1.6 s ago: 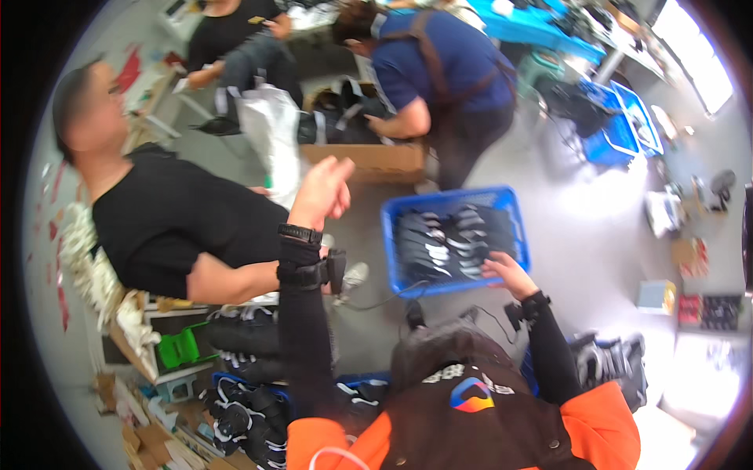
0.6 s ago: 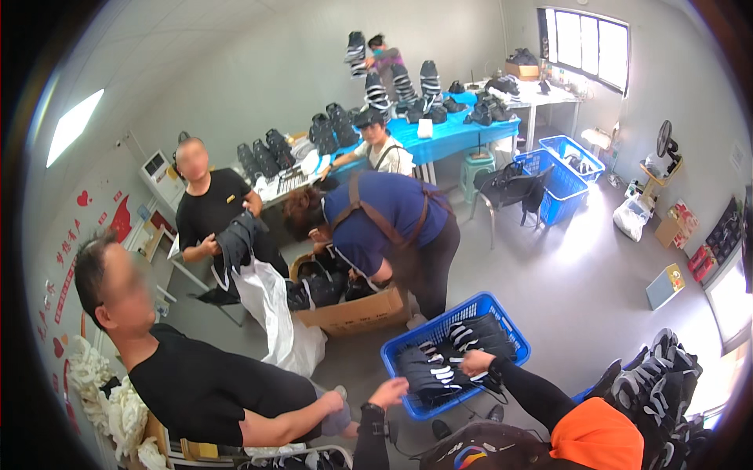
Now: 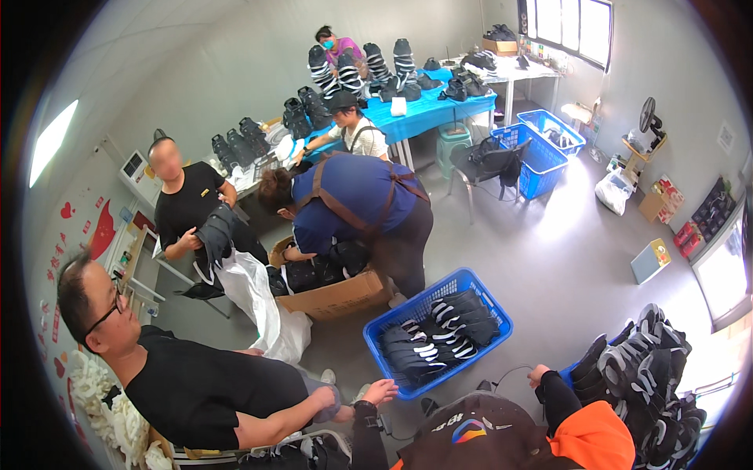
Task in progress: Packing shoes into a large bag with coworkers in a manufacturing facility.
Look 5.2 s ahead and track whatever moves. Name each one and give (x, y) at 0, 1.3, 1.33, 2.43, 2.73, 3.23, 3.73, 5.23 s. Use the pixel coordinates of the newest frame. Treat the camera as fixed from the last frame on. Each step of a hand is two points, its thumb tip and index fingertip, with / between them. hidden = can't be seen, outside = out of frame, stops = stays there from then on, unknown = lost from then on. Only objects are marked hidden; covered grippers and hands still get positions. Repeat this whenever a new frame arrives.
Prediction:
left hand: (391, 379)/(393, 381) (518, 277)/(516, 282) (517, 275)/(516, 281) (529, 281)/(524, 289) (524, 269)/(518, 277) (508, 276)/(504, 282) (508, 290)/(506, 296) (521, 296)/(518, 304)
right hand: (526, 373)/(528, 380) (562, 252)/(561, 257) (561, 249)/(560, 254) (520, 215)/(521, 218) (523, 214)/(523, 218) (525, 221)/(523, 222) (527, 220)/(527, 224) (535, 223)/(535, 226)

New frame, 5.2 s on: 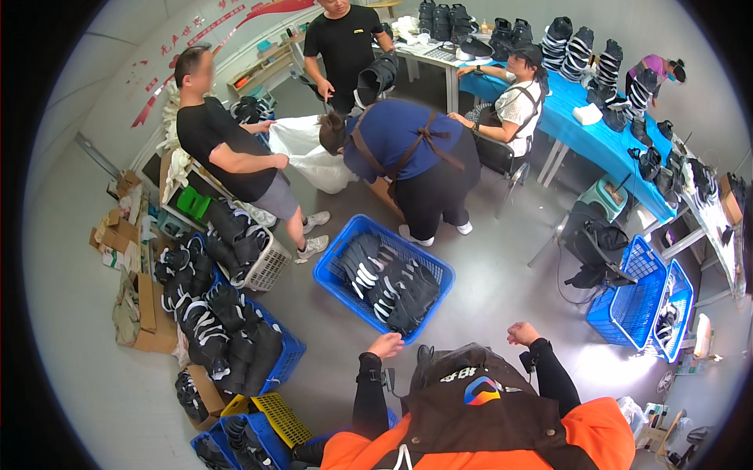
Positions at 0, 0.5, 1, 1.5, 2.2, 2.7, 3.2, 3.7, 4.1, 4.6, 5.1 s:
left hand: (401, 332)/(401, 334) (401, 336)/(402, 338) (401, 336)/(402, 338) (403, 336)/(404, 336) (406, 340)/(405, 343) (387, 367)/(389, 367) (405, 322)/(403, 326) (401, 348)/(397, 354) (393, 343)/(395, 350) (401, 343)/(400, 349) (375, 352)/(376, 356)
right hand: (509, 327)/(508, 330) (508, 330)/(508, 333) (508, 331)/(506, 336) (505, 330)/(503, 335) (496, 328)/(495, 333) (499, 276)/(491, 292) (570, 217)/(582, 229) (523, 343)/(527, 345) (512, 334)/(515, 337) (492, 342)/(497, 345) (474, 341)/(478, 344)

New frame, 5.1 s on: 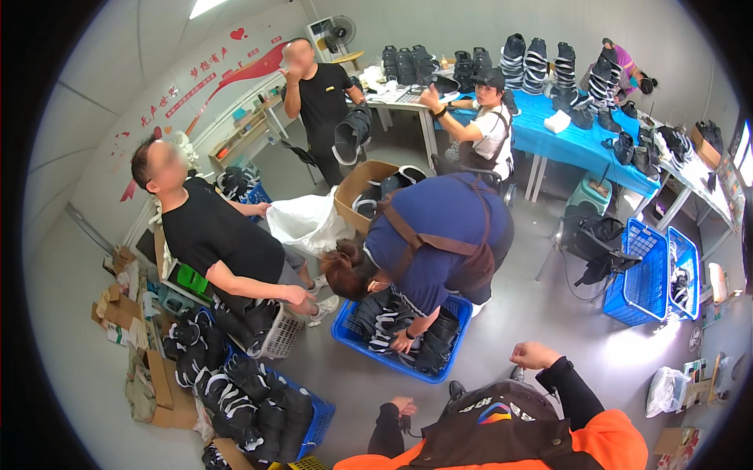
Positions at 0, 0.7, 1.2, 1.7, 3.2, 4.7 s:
left hand: (414, 395)/(415, 399) (486, 330)/(495, 329) (625, 272)/(600, 271) (425, 336)/(374, 273) (371, 340)/(372, 333) (283, 296)/(286, 291)
right hand: (513, 356)/(517, 358) (546, 345)/(548, 347) (573, 339)/(575, 343) (528, 353)/(532, 356) (411, 312)/(417, 317) (335, 335)/(340, 336)

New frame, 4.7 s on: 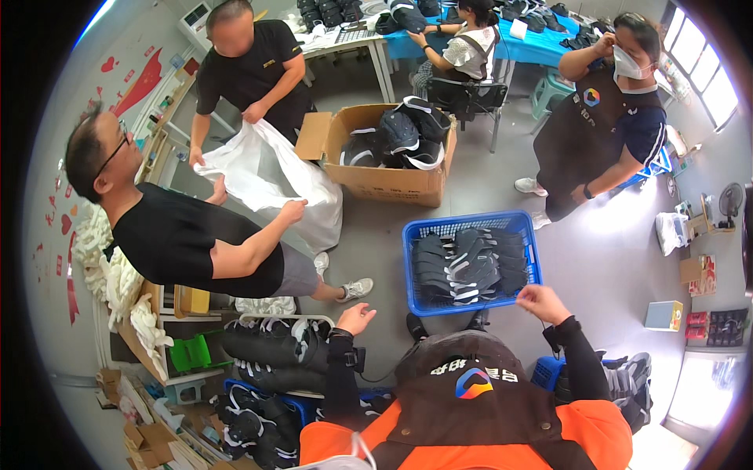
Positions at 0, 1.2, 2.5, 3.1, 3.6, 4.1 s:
left hand: (377, 308)/(369, 301) (397, 302)/(391, 294) (417, 310)/(410, 300) (417, 309)/(409, 300) (410, 297)/(403, 286) (342, 213)/(337, 209)
right hand: (520, 300)/(522, 299) (498, 319)/(501, 325) (498, 327)/(497, 331) (496, 323)/(496, 327) (492, 317)/(493, 321) (334, 208)/(326, 201)

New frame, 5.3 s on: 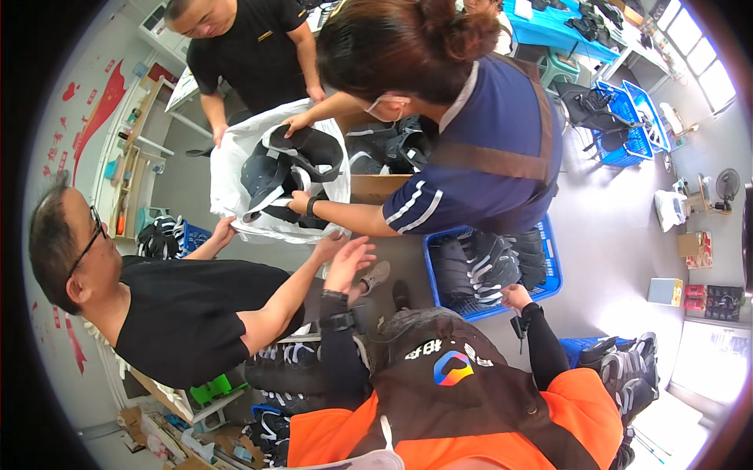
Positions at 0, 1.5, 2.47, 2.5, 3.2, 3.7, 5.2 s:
left hand: (362, 244)/(367, 236) (380, 261)/(386, 256) (396, 271)/(401, 265) (397, 273)/(402, 267) (400, 287)/(405, 278) (383, 287)/(390, 277) unknown
right hand: (502, 287)/(502, 291) (511, 308)/(511, 310) (511, 316)/(510, 319) (511, 317)/(511, 320) (521, 319)/(517, 322) (517, 317)/(515, 317) (536, 359)/(533, 362)

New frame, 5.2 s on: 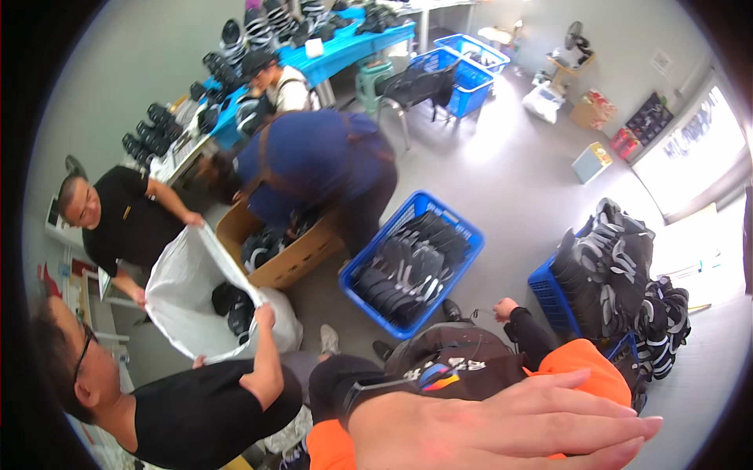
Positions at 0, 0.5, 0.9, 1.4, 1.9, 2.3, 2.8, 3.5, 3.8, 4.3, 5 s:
left hand: outside (604, 216)/(609, 210) (389, 329)/(382, 333) (397, 401)/(398, 400) (393, 407)/(394, 405) (385, 403)/(386, 402) (401, 375)/(403, 375) (403, 381)/(405, 381) stops
right hand: (493, 307)/(494, 311) (509, 267)/(510, 274) (498, 279)/(501, 286) (475, 277)/(480, 282) (459, 282)/(462, 283) (477, 285)/(482, 290) (469, 285)/(472, 288) (466, 287)/(471, 295) (467, 288)/(474, 295) stops

